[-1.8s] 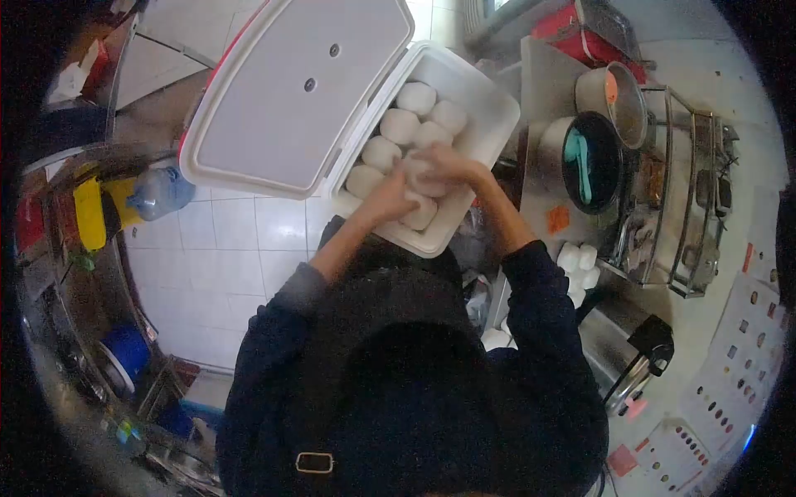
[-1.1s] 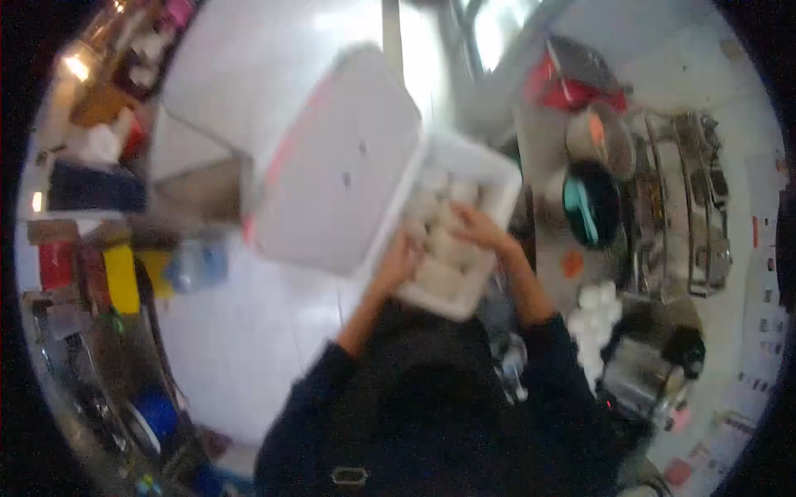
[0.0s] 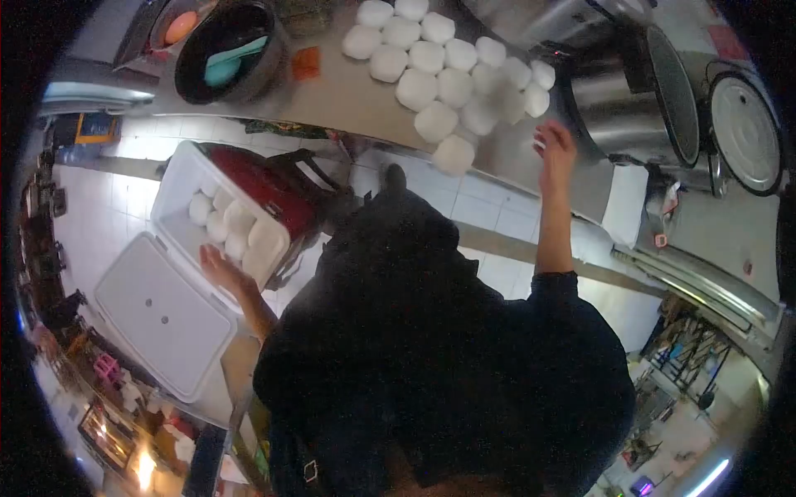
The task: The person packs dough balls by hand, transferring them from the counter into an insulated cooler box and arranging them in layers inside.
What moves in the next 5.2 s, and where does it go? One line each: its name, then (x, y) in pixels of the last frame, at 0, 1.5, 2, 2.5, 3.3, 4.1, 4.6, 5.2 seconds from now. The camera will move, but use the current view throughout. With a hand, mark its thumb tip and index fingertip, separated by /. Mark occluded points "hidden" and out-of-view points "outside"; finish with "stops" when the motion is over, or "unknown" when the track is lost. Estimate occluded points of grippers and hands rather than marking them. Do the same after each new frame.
white dough ball: (454, 154) (277, 187) (232, 259) (221, 252) (244, 257) (253, 241) (236, 263) (246, 265)
white dough ball: (435, 122) (299, 177) (201, 267) (218, 259) (239, 216) stops
left hand: (217, 245)/(206, 240) (254, 215)/(251, 192) (213, 302)/(208, 265) (224, 328)/(237, 313) (241, 291)/(240, 286) (238, 294)/(232, 289) (238, 293)/(238, 287) (260, 318)/(272, 312)
right hand: (538, 128)/(537, 122) (286, 189)/(300, 161) (214, 288)/(200, 262) (193, 265)/(204, 265) (239, 289)/(225, 265) (253, 270)/(235, 253) (229, 287)/(213, 262) (409, 110)/(411, 100)

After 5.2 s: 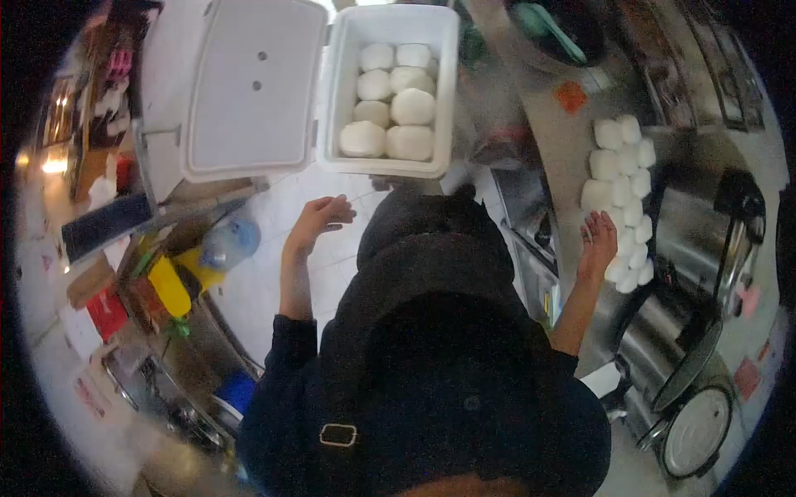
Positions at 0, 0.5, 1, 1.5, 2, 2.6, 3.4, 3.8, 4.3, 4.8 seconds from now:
white dough ball: (597, 196) (600, 198) (574, 190) (492, 150) (479, 140) (407, 141) (355, 95) (359, 107) (366, 115) (387, 115)
white dough ball: (614, 267) (614, 267) (614, 267) (606, 260) (561, 183) (393, 118) (355, 82) (363, 89) hidden hidden
left hand: (340, 195)/(346, 200) (373, 137)/(378, 128) (543, 181)/(537, 170) (490, 134)/(504, 143) (477, 132)/(466, 119) (400, 139)/(407, 115) (334, 150)/(336, 151) stops
right hand: (599, 217)/(600, 210) (600, 217)/(618, 214) (562, 197)/(580, 177) (592, 216)/(615, 215) (547, 188)/(570, 167) (409, 145)/(412, 105) (342, 94)/(351, 87) (351, 111)/(353, 92) (369, 125)/(364, 100) (372, 118)/(364, 112)

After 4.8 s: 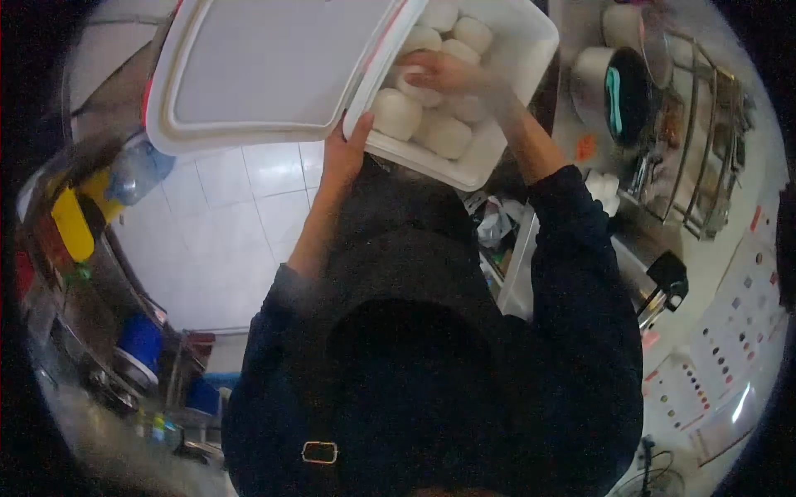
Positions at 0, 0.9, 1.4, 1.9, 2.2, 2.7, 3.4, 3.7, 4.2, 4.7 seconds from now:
white dough ball: (554, 287) (554, 287) (554, 287) (551, 286) (550, 275) (549, 265) (549, 214) (515, 147) (480, 36) (480, 64)
white dough ball: (556, 295) (556, 295) (556, 295) (556, 295) (556, 295) (557, 294) (553, 227) hidden hidden hidden
white dough ball: (566, 269) (566, 269) (566, 269) (566, 269) (566, 269) (566, 269) (566, 269) (568, 264) (572, 253) (577, 241)
left hand: (372, 113)/(360, 105) (479, 104)/(465, 90) (466, 105)/(469, 82) (582, 225)/(591, 215) (570, 274)/(562, 265) (566, 261)/(555, 255) (560, 222)/(550, 200) (536, 142)/(520, 124) (507, 44)/(462, 10) (485, 72)/(474, 39)
right hand: (405, 81)/(395, 68) (550, 287)/(552, 280) (546, 307)/(548, 303) (547, 274)/(558, 282) (561, 296)/(565, 292) (565, 296)/(561, 290) (567, 245)/(556, 252) (571, 269)/(563, 264) (574, 253)/(566, 258) (585, 258)/(580, 245)

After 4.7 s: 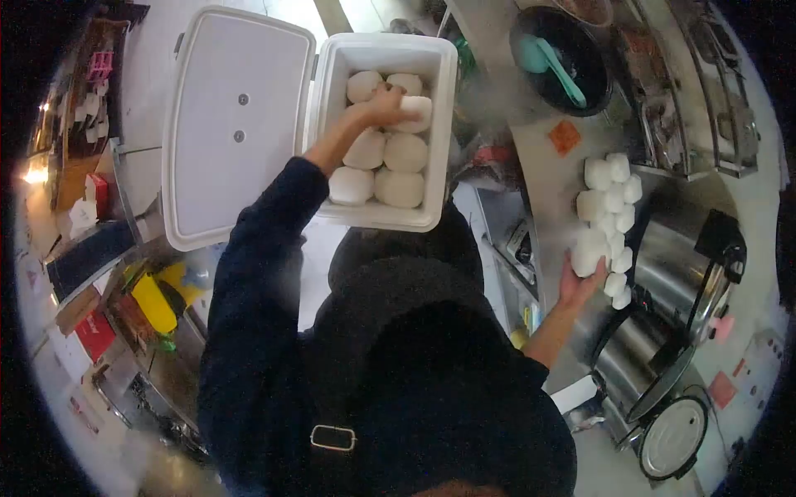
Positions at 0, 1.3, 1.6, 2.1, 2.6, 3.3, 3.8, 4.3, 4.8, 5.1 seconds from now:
white dough ball: (588, 252) (354, 121) (361, 112) stops
white dough ball: (614, 283) (614, 283) (614, 283) (614, 283) (621, 292) (587, 274) (561, 224) (418, 139) (393, 83) (417, 84)
white dough ball: (621, 297) (621, 297) (621, 297) (621, 297) (621, 297) (623, 303) (579, 239) (401, 117) (373, 94) (361, 85)
left hand: (414, 119)/(399, 94) (313, 230)/(297, 229) (306, 234)/(302, 231) (383, 202)/(385, 198) (585, 247)/(587, 242) (610, 285)/(597, 279) (583, 235)/(571, 209) (402, 157)/(386, 141) (327, 242)/(333, 234) (331, 236)/(328, 226)
right hand: (603, 258)/(600, 245) (335, 125)/(339, 103) (346, 90)/(353, 77) (614, 256)/(611, 249) (615, 299)/(626, 303) (621, 298)/(627, 305) (585, 247)/(581, 230) (403, 161)/(400, 116) (395, 97)/(359, 82) (421, 90)/(402, 74)

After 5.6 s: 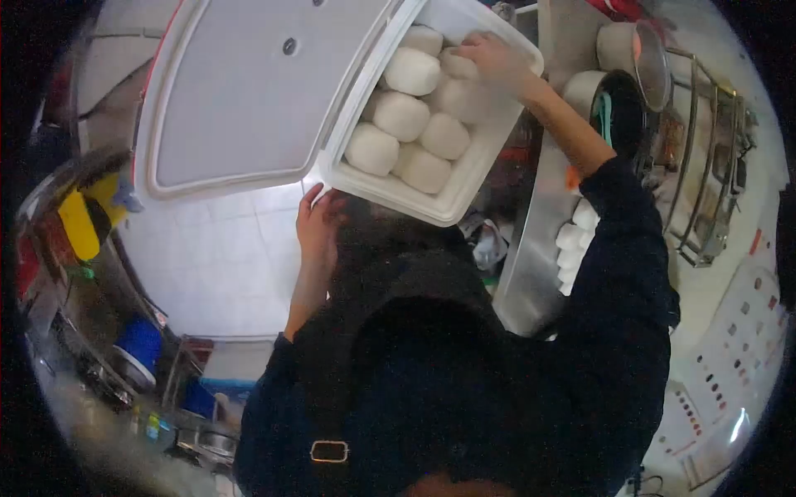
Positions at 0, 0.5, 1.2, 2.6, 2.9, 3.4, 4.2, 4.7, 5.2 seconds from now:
white dough ball: (460, 62) hidden hidden (484, 66) (484, 66) hidden hidden hidden hidden
white dough ball: (570, 283) (570, 283) (562, 284) (461, 36) (439, 44) (435, 36) stops
white dough ball: (569, 271) (569, 271) (569, 271) (542, 254) (540, 247) (470, 42) (485, 66) stops
left hand: (325, 198)/(321, 186) (512, 207)/(510, 191) (563, 300)/(564, 289) (463, 42)/(461, 10) (443, 50)/(444, 41) (419, 95)/(424, 66) (429, 174)/(430, 151) (529, 217)/(536, 209) (569, 257)/(584, 240)
right hand: (477, 63)/(453, 49) (555, 252)/(555, 246) (559, 281)/(565, 289) (560, 253)/(558, 250) (560, 249)/(561, 244) (469, 57)/(488, 23) (522, 97)/(530, 71) (564, 267)/(579, 273) (559, 257)/(576, 262)

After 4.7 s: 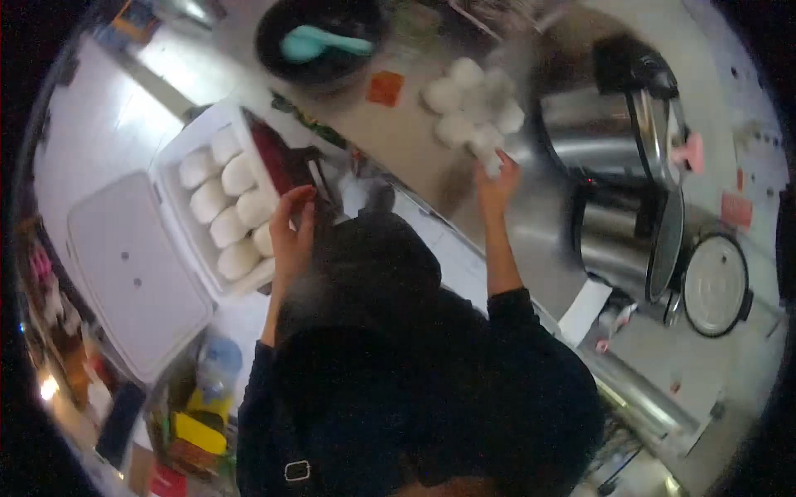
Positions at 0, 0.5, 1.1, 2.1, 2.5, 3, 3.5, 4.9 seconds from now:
white dough ball: (488, 145) (484, 147) (419, 166) (270, 238) stops
white dough ball: (455, 129) (456, 124) (324, 208) (227, 262) (234, 260) stops
white dough ball: (481, 106) (481, 106) (481, 106) (481, 106) (478, 111) (460, 152) (451, 172) (253, 209)
white dough ball: (443, 96) (443, 96) (443, 96) (443, 96) (443, 96) (449, 94) (402, 141) (220, 235)
left hand: (309, 204)/(309, 190) (463, 151)/(454, 121) (333, 231)/(304, 198) (235, 259)/(219, 238) (264, 249)/(269, 225) (433, 120)/(431, 98) (401, 168)/(378, 131) (448, 113)/(446, 83)
right hand: (477, 162)/(500, 148) (480, 154)/(504, 138) (421, 168)/(405, 148) (262, 202)/(259, 161) (458, 115)/(481, 92) (441, 162)/(463, 134) (453, 165)/(445, 157) (494, 114)/(518, 99)

